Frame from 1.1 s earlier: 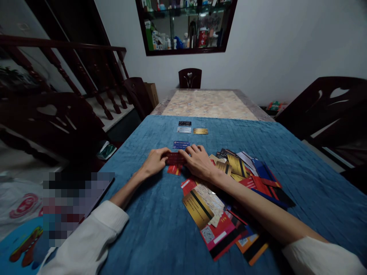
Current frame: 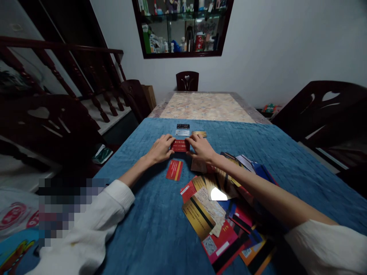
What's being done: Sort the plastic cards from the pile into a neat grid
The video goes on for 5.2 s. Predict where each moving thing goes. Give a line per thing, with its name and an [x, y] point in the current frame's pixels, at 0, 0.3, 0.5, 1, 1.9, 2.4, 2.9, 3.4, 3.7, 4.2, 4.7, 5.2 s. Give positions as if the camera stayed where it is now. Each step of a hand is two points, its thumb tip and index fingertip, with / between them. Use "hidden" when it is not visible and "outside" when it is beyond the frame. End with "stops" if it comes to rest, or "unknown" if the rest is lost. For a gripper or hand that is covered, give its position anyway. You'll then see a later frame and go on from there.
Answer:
red card with gold stripe: [174, 170] [174, 170] [174, 170] [174, 170] [174, 170] [174, 170] [175, 171] [175, 171] [176, 168] [177, 169] [177, 164] [175, 160]
left hand: [173, 152]/[177, 142] [174, 145]/[177, 139] [175, 143]/[177, 139] [176, 143]/[179, 140] [175, 141]/[178, 140] [174, 151]/[174, 148] [174, 167]/[172, 164] [180, 177]/[173, 167] [177, 176]/[172, 168] [174, 174]/[172, 174] [170, 164]/[172, 169] [167, 160]/[175, 159]
right hand: [188, 152]/[185, 141] [187, 144]/[185, 138] [188, 142]/[187, 140] [188, 143]/[187, 142] [189, 142]/[188, 139] [186, 150]/[180, 143] [187, 166]/[171, 159] [184, 170]/[173, 163] [184, 170]/[177, 163] [186, 173]/[181, 168] [183, 163]/[180, 164] [185, 159]/[178, 153]

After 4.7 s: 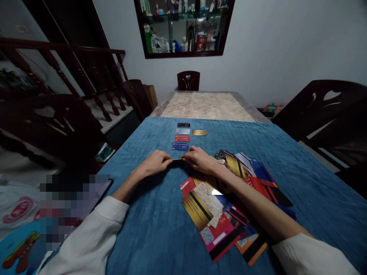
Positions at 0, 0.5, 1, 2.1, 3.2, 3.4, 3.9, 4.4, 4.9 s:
red card with gold stripe: [177, 160] [176, 157] [176, 157] [178, 152] [197, 125] stops
left hand: [171, 161]/[172, 166] [168, 157]/[176, 156] [168, 158]/[174, 152] [172, 159]/[176, 148] [192, 129]/[193, 125] [193, 129]/[194, 125] [193, 128]/[194, 126] stops
right hand: [184, 160]/[181, 161] [185, 156]/[178, 151] [183, 160]/[178, 150] [186, 158]/[183, 146] [204, 129]/[201, 124] [205, 128]/[202, 123] [204, 127]/[202, 125] [202, 128]/[201, 127] [203, 129]/[201, 128]

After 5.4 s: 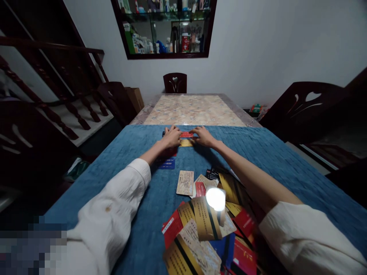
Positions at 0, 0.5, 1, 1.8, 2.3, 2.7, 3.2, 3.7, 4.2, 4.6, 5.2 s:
cream patterned card: [185, 183] [185, 183] [188, 185] [184, 185] [184, 183] [180, 181] [178, 181] [175, 182] stops
left hand: [181, 140]/[183, 138] [183, 158]/[183, 152] [191, 189]/[183, 179] [188, 195]/[180, 186] [180, 193]/[176, 197] [174, 186]/[174, 192] [165, 181]/[176, 178] [163, 181]/[172, 179] [164, 179]/[168, 178] [165, 188]/[167, 184] [165, 189]/[166, 182]
right hand: [193, 138]/[189, 133] [191, 154]/[185, 151] [186, 171]/[184, 165] [184, 177]/[185, 174] [187, 174]/[186, 175] [187, 179]/[180, 176] [190, 176]/[180, 174] [189, 183]/[179, 172] [183, 189]/[179, 172] stops

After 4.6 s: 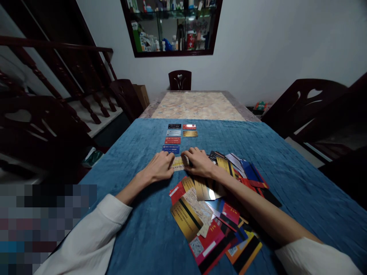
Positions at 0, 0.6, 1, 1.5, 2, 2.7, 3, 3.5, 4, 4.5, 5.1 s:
cream patterned card: [178, 163] [178, 161] [184, 153] [189, 143] stops
shiny gold card with black stripe: [209, 189] [209, 189] [209, 189] [209, 189] [209, 189] [209, 189] [209, 189] [209, 189] [211, 185] [203, 185] [199, 183]
left hand: [171, 166]/[172, 164] [171, 167]/[172, 162] [177, 159]/[179, 152] [184, 148]/[183, 145] [185, 146]/[184, 144] [185, 145]/[187, 144] [186, 142]/[187, 144] [192, 155]/[192, 152] [216, 199]/[202, 181] [207, 195]/[199, 183] [199, 194]/[195, 184]
right hand: [185, 167]/[183, 157] [186, 166]/[182, 156] [191, 159]/[188, 148] [195, 148]/[194, 142] [195, 146]/[195, 141] [195, 146]/[196, 141] [195, 146]/[196, 142] [198, 147]/[194, 141] [206, 167]/[194, 167] [211, 177]/[193, 174] [205, 183]/[197, 176]

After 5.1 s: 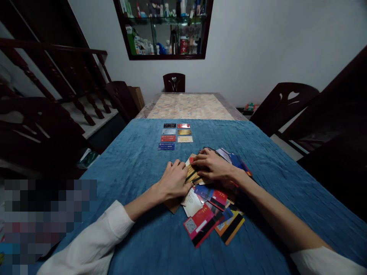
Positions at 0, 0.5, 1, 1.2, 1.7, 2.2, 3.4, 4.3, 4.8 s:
shiny gold card with black stripe: [193, 175] [191, 173] [189, 165] [188, 164] [185, 162] [184, 162] [187, 152] [185, 134] [184, 131]
left hand: [193, 183]/[189, 175] [187, 180]/[186, 178] [180, 167]/[185, 169] [177, 165]/[184, 167] [175, 164]/[183, 164] [174, 161]/[181, 159] [178, 160]/[183, 147] [178, 138]/[183, 131] [179, 134]/[181, 132]
right hand: [198, 174]/[191, 169] [195, 175]/[189, 170] [195, 165]/[192, 167] [197, 162]/[192, 164] [197, 161]/[189, 156] [192, 166]/[188, 157] [196, 158]/[191, 148] [193, 138]/[189, 131] [191, 134]/[188, 131]

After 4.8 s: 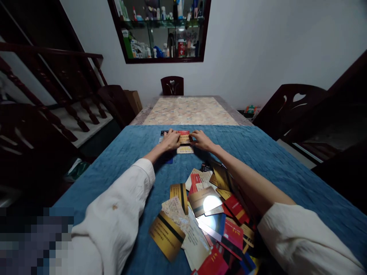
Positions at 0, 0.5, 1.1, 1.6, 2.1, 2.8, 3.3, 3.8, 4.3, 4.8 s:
red card with gold stripe: [236, 209] [236, 209] [236, 209] [236, 209] [236, 209] [243, 212] [239, 207] [225, 200] [223, 204] [225, 199]
left hand: [178, 143]/[180, 140] [178, 143]/[179, 144] [177, 145]/[180, 146] [179, 146]/[183, 143] [185, 162]/[196, 156] [241, 223]/[238, 206] [240, 226]/[230, 212] [223, 215]/[217, 204] [221, 217]/[213, 209] [218, 208]/[221, 210]
right hand: [192, 143]/[189, 139] [191, 143]/[189, 142] [190, 142]/[188, 141] [197, 143]/[190, 139] [204, 151]/[196, 147] [231, 175]/[222, 174] [238, 192]/[231, 190] [233, 212]/[226, 196] [232, 218]/[223, 206] [239, 202]/[230, 201]

